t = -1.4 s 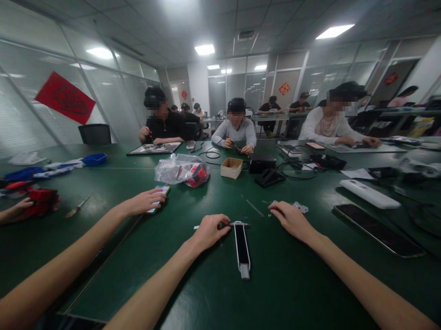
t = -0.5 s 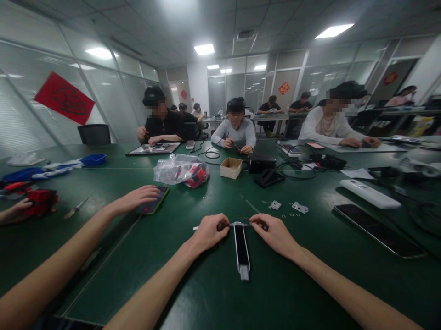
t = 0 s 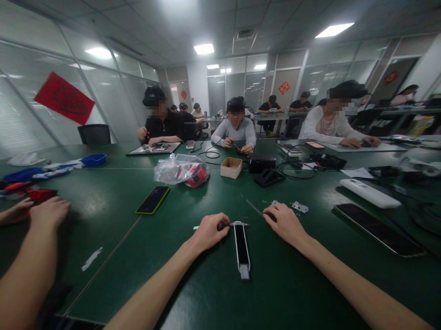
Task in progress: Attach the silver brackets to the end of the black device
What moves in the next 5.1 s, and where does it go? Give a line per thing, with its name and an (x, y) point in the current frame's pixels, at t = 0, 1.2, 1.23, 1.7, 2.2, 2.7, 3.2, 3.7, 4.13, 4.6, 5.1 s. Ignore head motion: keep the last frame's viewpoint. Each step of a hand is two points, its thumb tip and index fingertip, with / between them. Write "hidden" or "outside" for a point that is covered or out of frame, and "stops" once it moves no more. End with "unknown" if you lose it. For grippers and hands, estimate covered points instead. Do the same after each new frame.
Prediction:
right hand: (265, 215)/(263, 215) (294, 210)/(291, 210) (294, 212)/(292, 212) (289, 214)/(293, 217) (255, 223)/(249, 221) (253, 225)/(247, 223) (252, 226)/(249, 223) (251, 228)/(248, 224) (250, 227)/(247, 225) (251, 227)/(247, 223) (286, 205)/(283, 204)

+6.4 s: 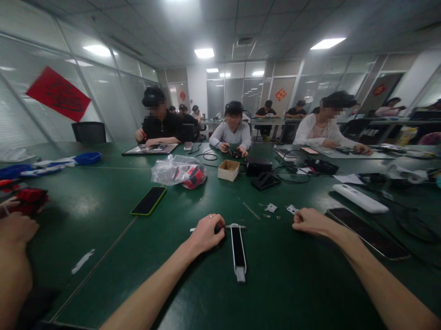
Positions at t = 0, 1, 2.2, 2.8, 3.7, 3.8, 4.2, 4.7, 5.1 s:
left hand: (221, 230)/(224, 228) (220, 229)/(224, 226) (227, 222)/(227, 222) (222, 224)/(223, 222) (224, 229)/(225, 228) stops
right hand: (295, 226)/(298, 228) (263, 215)/(260, 214) (230, 220)/(229, 223) (249, 226)/(245, 227) stops

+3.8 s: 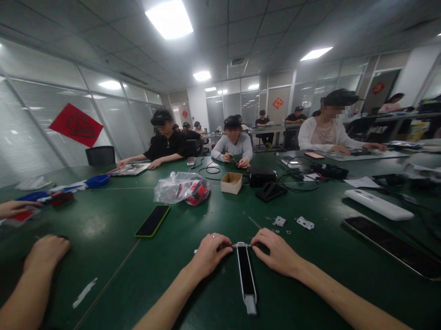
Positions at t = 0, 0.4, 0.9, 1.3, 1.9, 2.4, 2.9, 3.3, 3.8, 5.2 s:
right hand: (255, 247)/(252, 248) (255, 247)/(252, 248) (255, 247)/(252, 247) (257, 246)/(254, 247) (256, 246)/(253, 247) (262, 235)/(260, 235) (302, 217)/(300, 215) (297, 219)/(297, 220) (297, 221)/(297, 224) (289, 229)/(288, 229)

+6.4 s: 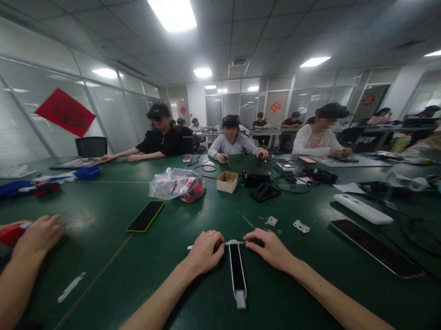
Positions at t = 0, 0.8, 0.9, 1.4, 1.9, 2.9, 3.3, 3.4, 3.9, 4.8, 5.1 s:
silver metal bracket: (271, 221) (271, 221) (271, 221) (271, 221) (271, 221) (271, 221) (271, 221) (272, 219) (237, 241) (218, 246) (218, 248)
left hand: (223, 245)/(223, 247) (223, 244)/(224, 247) (223, 244)/(224, 247) (223, 244)/(224, 247) (224, 245)/(225, 247) (229, 248)/(227, 245) (228, 249)/(226, 242) (228, 249)/(226, 241) (229, 240)/(230, 237) (216, 239)/(219, 240) (217, 241)/(219, 241)
right hand: (248, 243)/(243, 242) (247, 244)/(243, 241) (247, 244)/(242, 242) (246, 246)/(242, 243) (243, 246)/(239, 244) (254, 237)/(250, 231) (278, 221)/(275, 221) (278, 219)/(276, 221) (252, 244)/(241, 245) (248, 244)/(245, 246) (247, 246)/(244, 244)

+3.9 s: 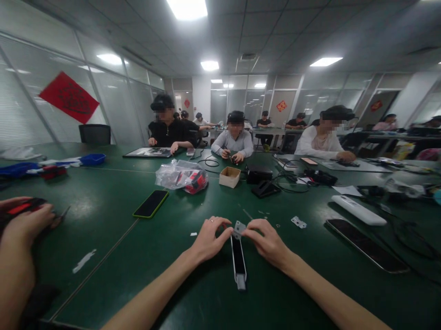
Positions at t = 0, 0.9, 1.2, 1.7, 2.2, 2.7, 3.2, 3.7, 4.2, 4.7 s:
silver metal bracket: (238, 230) (220, 235) (220, 236) (224, 236) (224, 237) hidden hidden hidden hidden hidden
silver metal bracket: (298, 222) (298, 222) (298, 222) (298, 222) (298, 222) (293, 219) (264, 219) (250, 229) (249, 232) (246, 240)
left hand: (232, 229)/(232, 227) (218, 229)/(220, 229) (219, 230)/(220, 230) (223, 229)/(224, 230) (222, 231)/(224, 231) (221, 235)/(223, 236) stops
right hand: (252, 234)/(242, 234) (248, 235)/(245, 236) (247, 236)/(244, 235) (247, 235)/(243, 236) (248, 234)/(245, 233) (292, 218)/(300, 219) (261, 222)/(261, 223) (247, 232)/(246, 230) (250, 236)/(243, 231) (245, 238)/(242, 234)

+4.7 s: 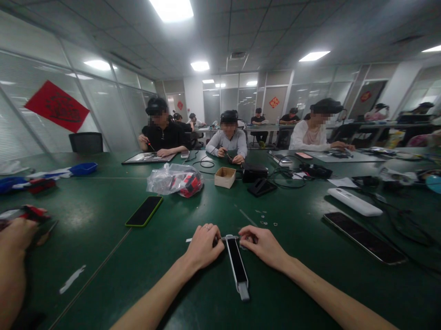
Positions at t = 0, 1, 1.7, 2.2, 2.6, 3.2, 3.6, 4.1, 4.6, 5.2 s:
right hand: (242, 241)/(239, 238) (243, 238)/(239, 236) (265, 225)/(266, 221) (260, 222)/(258, 224) (245, 235)/(243, 236) (247, 237)/(243, 237) (246, 239)/(243, 237) (244, 239)/(241, 238) (244, 239)/(240, 235) (250, 235)/(247, 231)

